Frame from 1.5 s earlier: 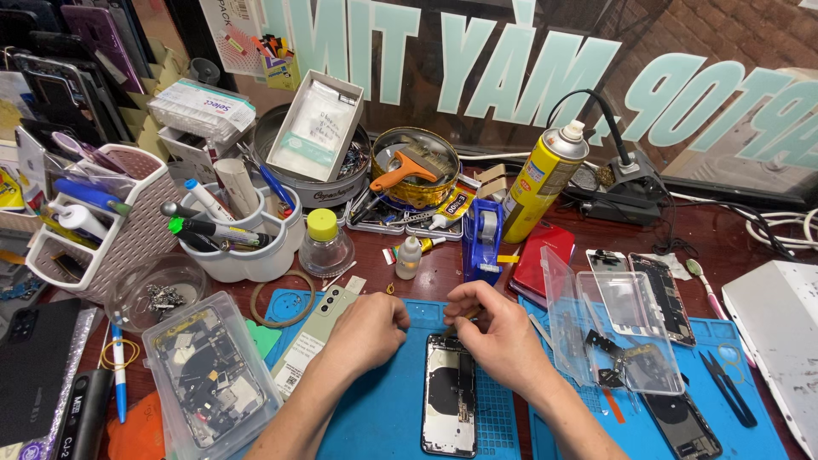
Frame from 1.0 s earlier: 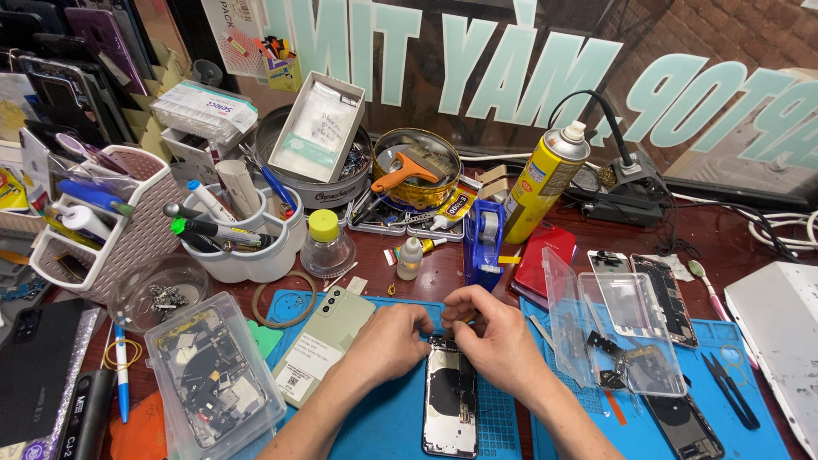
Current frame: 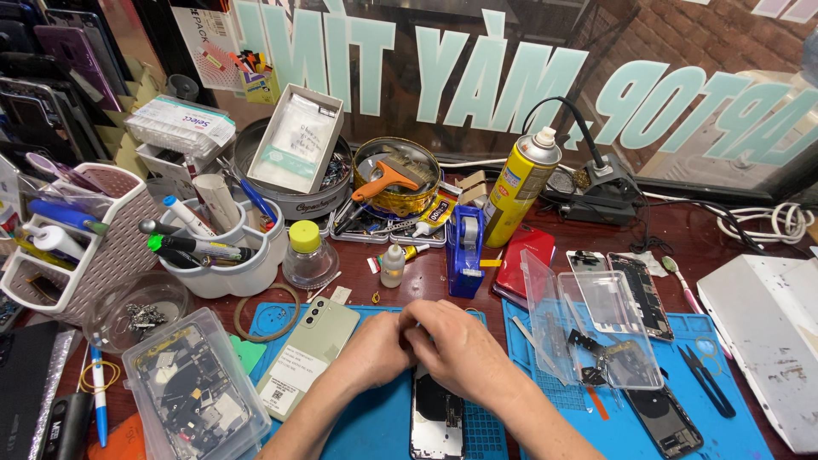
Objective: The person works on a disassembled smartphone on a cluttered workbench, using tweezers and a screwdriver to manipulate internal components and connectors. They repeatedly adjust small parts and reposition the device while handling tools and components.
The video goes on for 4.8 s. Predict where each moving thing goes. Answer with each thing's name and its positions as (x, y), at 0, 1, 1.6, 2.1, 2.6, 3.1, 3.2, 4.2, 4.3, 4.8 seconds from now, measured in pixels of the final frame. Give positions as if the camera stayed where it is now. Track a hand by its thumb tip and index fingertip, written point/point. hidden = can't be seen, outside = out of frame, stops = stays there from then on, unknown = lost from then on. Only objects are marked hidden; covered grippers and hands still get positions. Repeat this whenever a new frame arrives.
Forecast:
brass precision screwdriver: hidden hidden hidden (440, 314) (469, 312) (466, 319) (465, 320) hidden hidden hidden
left hand: (417, 350)/(418, 336) (411, 352)/(416, 339) (410, 357)/(411, 347) (418, 344)/(413, 341) (393, 314)/(401, 308) (419, 337)/(419, 323) (421, 348)/(422, 332) (413, 349)/(421, 336) (412, 350)/(420, 337) (420, 346)/(431, 331)
right hand: (410, 336)/(411, 327) (420, 330)/(409, 321) (426, 324)/(416, 311) (437, 314)/(427, 300) (461, 310)/(452, 293) (460, 324)/(449, 303) (459, 324)/(448, 303) (445, 331)/(434, 316) (444, 328)/(436, 312) (424, 347)/(415, 328)

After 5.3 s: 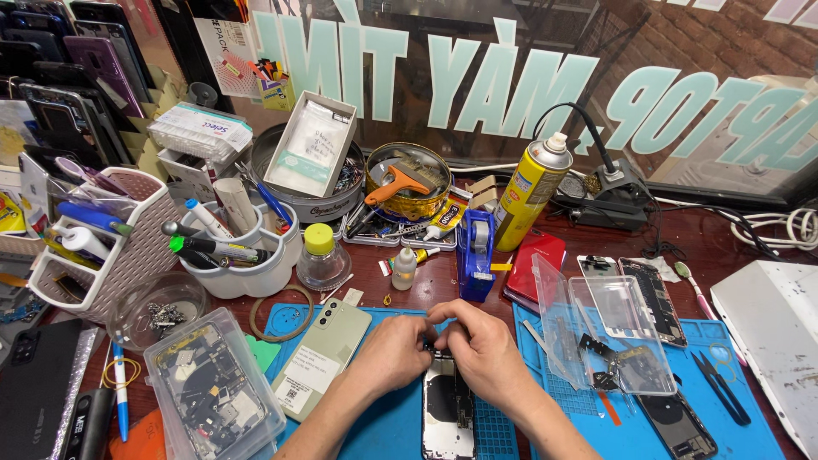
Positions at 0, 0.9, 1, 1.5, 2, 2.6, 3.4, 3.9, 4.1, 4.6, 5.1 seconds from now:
brass precision screwdriver: hidden (456, 324) (464, 322) (478, 324) hidden hidden hidden (446, 306) (479, 320) hidden hidden
left hand: (421, 356)/(429, 345) (425, 356)/(429, 342) (433, 360)/(432, 343) (414, 320)/(413, 319) (415, 322)/(413, 316) (402, 313)/(400, 308) (410, 320)/(408, 317) (414, 326)/(417, 321) (424, 350)/(421, 335) (426, 360)/(421, 343) (424, 342)/(420, 322)
right hand: (455, 333)/(434, 322) (458, 331)/(442, 317) (461, 323)/(447, 308) (473, 322)/(461, 305) (445, 363)/(429, 322) (450, 369)/(420, 313) (447, 360)/(427, 310) (441, 310)/(435, 288) (477, 328)/(475, 310) (466, 349)/(466, 335) (465, 338)/(460, 338)

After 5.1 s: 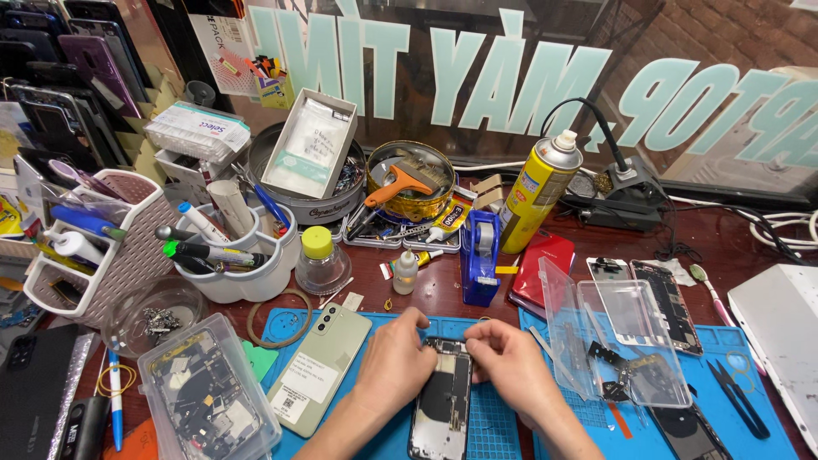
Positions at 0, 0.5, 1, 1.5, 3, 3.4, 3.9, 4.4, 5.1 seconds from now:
opened smartphone chassis: (442, 401) (451, 359) (453, 359) (453, 360) (438, 364) (437, 369) (436, 366) (441, 375) (444, 377)
left hand: (425, 347)/(422, 326) (457, 333)/(468, 325) (458, 350)/(469, 326) (459, 351)/(470, 329) (444, 324)/(446, 327) (448, 327)/(444, 332) (438, 319)/(450, 332) (451, 330)/(463, 336) (454, 332)/(467, 338)
right hand: (468, 343)/(462, 343) (464, 318)/(471, 281) (458, 322)/(467, 281) (459, 322)/(466, 277) (461, 328)/(464, 314) (458, 333)/(461, 321) (460, 325)/(463, 314) stops

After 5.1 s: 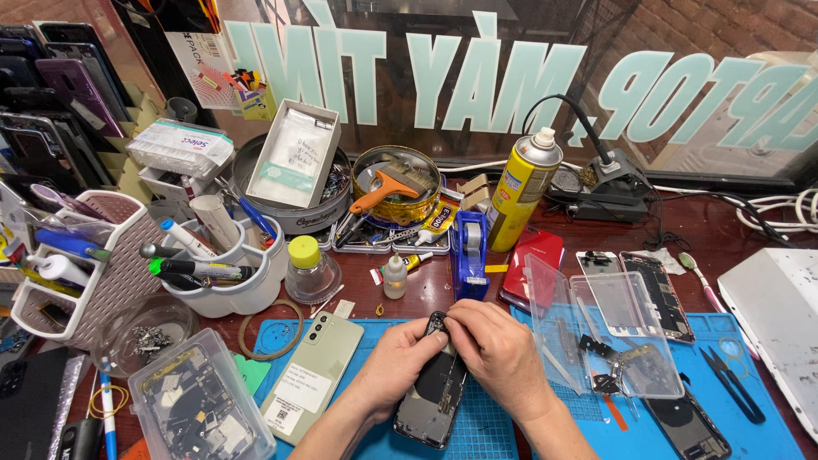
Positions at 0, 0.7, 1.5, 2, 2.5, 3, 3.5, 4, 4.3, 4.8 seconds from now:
opened smartphone chassis: (433, 381) (434, 385) (435, 386) (440, 388) (439, 387) (443, 374) (439, 376) (447, 386) stops

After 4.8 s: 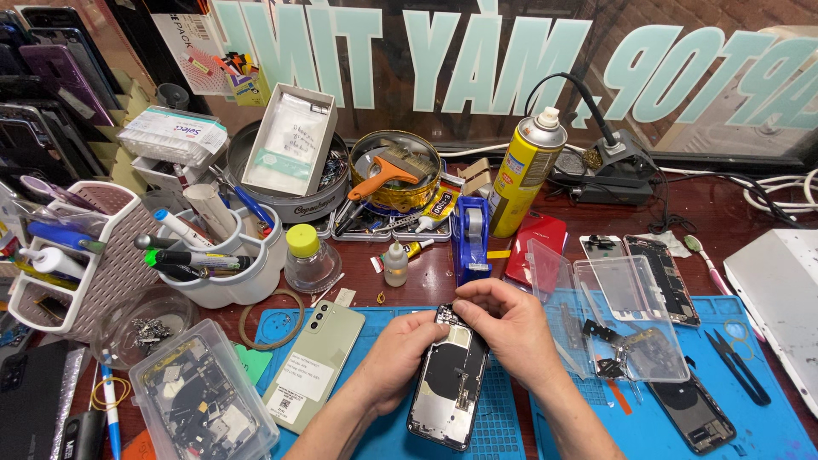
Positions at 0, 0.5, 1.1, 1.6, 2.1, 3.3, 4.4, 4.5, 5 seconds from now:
opened smartphone chassis: (449, 377) (446, 380) (428, 385) (438, 392) stops
brass precision screwdriver: hidden hidden (495, 342) (479, 293) (446, 310) (437, 321) (422, 316) (426, 315) (423, 306)
left hand: (448, 325)/(465, 334) (446, 327)/(464, 335) (421, 351)/(417, 325) (423, 350)/(416, 335) (417, 330)/(415, 330) (418, 330)/(417, 330) (406, 349)/(399, 342) (399, 349)/(395, 347) (365, 319)/(367, 315)
right hand: (458, 307)/(456, 295) (459, 308)/(458, 300) (498, 309)/(500, 299) (481, 292)/(492, 288) (446, 319)/(445, 278) (443, 317)/(443, 304) (419, 315)/(428, 302) (430, 324)/(420, 313) (415, 309)/(407, 300)

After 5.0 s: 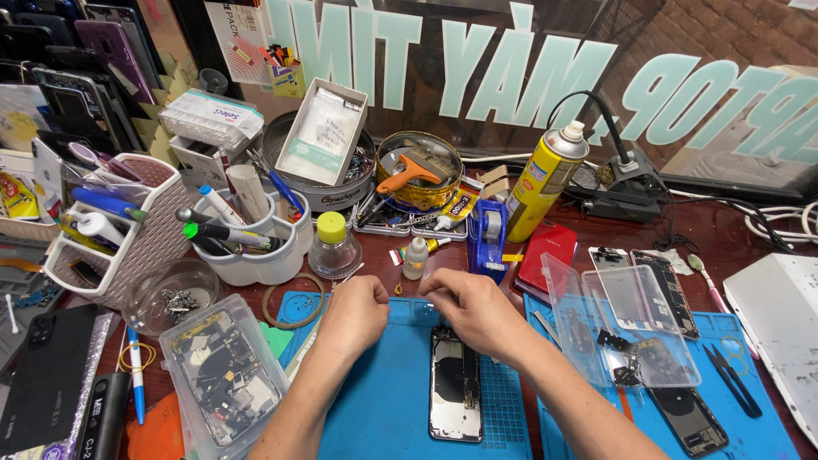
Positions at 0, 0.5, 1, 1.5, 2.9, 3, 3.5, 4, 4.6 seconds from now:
brass precision screwdriver: (444, 296) (487, 296) (475, 311) (462, 312) (438, 308) (440, 311) (441, 313) (446, 309) (480, 287)
left hand: (382, 307)/(383, 303) (410, 333)/(412, 323) (425, 327)/(430, 316) (434, 324)/(429, 325) (429, 323)/(430, 321) (430, 324)/(429, 323) (429, 326)/(422, 320) (430, 323)/(426, 319) (433, 311)/(431, 308)
right hand: (434, 299)/(427, 291) (485, 266)/(468, 261) (493, 276)/(475, 272) (470, 286)/(457, 278) (437, 313)/(450, 306) (444, 315)/(437, 310) (433, 308)/(423, 303) (453, 311)/(432, 302) (482, 286)/(471, 268)

